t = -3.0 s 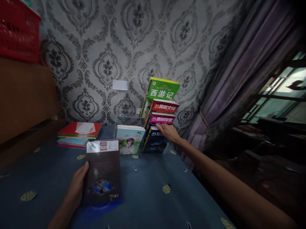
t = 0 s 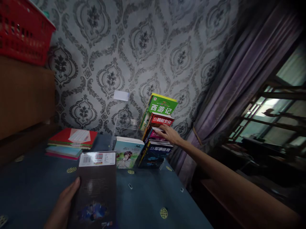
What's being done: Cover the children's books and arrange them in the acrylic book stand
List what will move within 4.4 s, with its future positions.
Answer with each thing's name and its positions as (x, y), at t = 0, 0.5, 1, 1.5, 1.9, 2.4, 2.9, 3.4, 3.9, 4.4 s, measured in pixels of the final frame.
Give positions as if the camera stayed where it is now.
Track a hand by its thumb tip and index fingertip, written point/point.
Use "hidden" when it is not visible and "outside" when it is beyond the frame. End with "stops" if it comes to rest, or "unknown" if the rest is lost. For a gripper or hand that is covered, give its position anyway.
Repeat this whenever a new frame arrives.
dark brown book with barcode strip: (95, 190) (95, 190) (96, 188) (96, 190) (104, 193) (128, 158) (139, 158) (113, 200) (165, 146) (155, 117)
left hand: (83, 177)/(88, 178) (82, 177)/(88, 177) (82, 175)/(89, 176) (82, 175)/(91, 176) (89, 177)/(96, 178) (115, 146)/(119, 146) (116, 158)/(113, 160) (100, 177)/(101, 175) (128, 143)/(127, 135) (129, 144)/(128, 140)

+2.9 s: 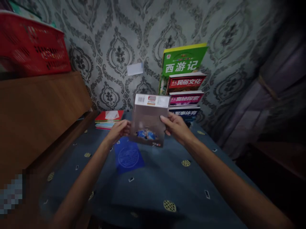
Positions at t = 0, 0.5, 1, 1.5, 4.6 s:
dark brown book with barcode strip: (149, 121) (137, 149) (174, 107) (161, 82) (145, 89)
left hand: (129, 122)/(130, 126) (124, 136)/(128, 137) (143, 113)/(142, 107) (146, 114)/(145, 111) (142, 88)/(139, 86)
right hand: (159, 118)/(155, 117) (145, 141)/(141, 141) (188, 106)/(179, 102) (173, 82)/(168, 80) (153, 105)/(154, 111)

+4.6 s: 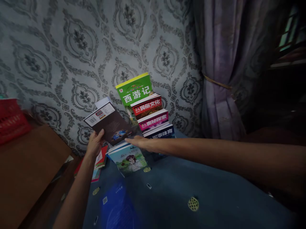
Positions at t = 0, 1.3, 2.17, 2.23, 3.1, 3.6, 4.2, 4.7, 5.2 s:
dark brown book with barcode strip: (110, 126) (116, 136) (114, 139) (115, 139) (120, 139) stops
left hand: (103, 129)/(103, 125) (110, 141)/(115, 134) (109, 143)/(114, 137) (109, 143)/(114, 138) (113, 144)/(119, 140) (109, 143)/(113, 137) (108, 158)/(109, 151) (112, 159)/(109, 150) (113, 159)/(110, 150)
right hand: (124, 139)/(129, 144) (129, 144)/(132, 144) unknown

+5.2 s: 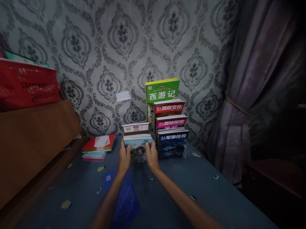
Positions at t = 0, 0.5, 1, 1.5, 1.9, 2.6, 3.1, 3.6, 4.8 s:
thin blue booklet: (123, 198) (123, 198) (123, 198) (123, 198) (123, 198) (117, 196) (117, 197) (126, 196) (141, 194)
left hand: (129, 144)/(126, 136) (127, 143)/(126, 137) (126, 143)/(125, 136) (128, 144)/(125, 136) (115, 155)/(116, 150) (115, 173)/(110, 173) (108, 172)/(106, 171) (117, 159)/(116, 158) (141, 125)/(140, 126)
right hand: (147, 142)/(147, 137) (146, 141)/(148, 134) (148, 143)/(148, 135) (148, 145)/(149, 135) (148, 158)/(152, 146) (122, 220)/(118, 198) (129, 207)/(129, 178) (135, 188)/(131, 188) (145, 181)/(138, 178)

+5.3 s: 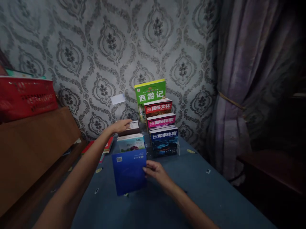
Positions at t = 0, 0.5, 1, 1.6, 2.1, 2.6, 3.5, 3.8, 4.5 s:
thin blue booklet: (130, 171) (143, 117) (149, 109) (144, 106) (134, 120) (132, 126) (129, 129) (129, 128) (128, 130)
left hand: (129, 126)/(133, 125) (130, 123)/(132, 125) (129, 126)/(132, 126) (129, 128)/(132, 127) (127, 124)/(130, 123) (119, 107)/(128, 117) (117, 106)/(127, 117) (119, 107)/(127, 118) (121, 110)/(128, 118)
right hand: (142, 167)/(140, 168) (153, 122)/(154, 123) (158, 115)/(158, 115) (153, 112)/(154, 111) (145, 122)/(144, 122) (140, 129)/(138, 127) (140, 131)/(137, 132) (140, 132)/(138, 134) (140, 129)/(137, 129)

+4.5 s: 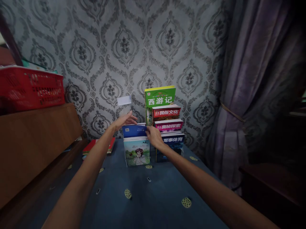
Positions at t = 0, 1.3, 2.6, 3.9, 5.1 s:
left hand: (133, 111)/(137, 120) (131, 130)/(130, 130) (129, 135)/(130, 132) (117, 157)/(116, 151) (108, 153)/(108, 150)
right hand: (147, 132)/(144, 132) (144, 131)/(144, 130) (144, 135)/(145, 134) (144, 142)/(147, 135) (125, 195)/(120, 192)

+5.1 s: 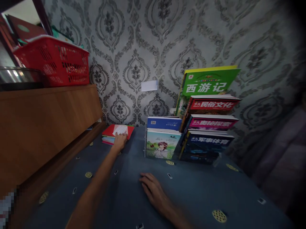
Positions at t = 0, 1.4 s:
red booklet with white label: (118, 131) (130, 188)
left hand: (126, 139)/(127, 136) (141, 190)/(140, 184)
right hand: (144, 185)/(139, 180) (144, 181)/(141, 174)

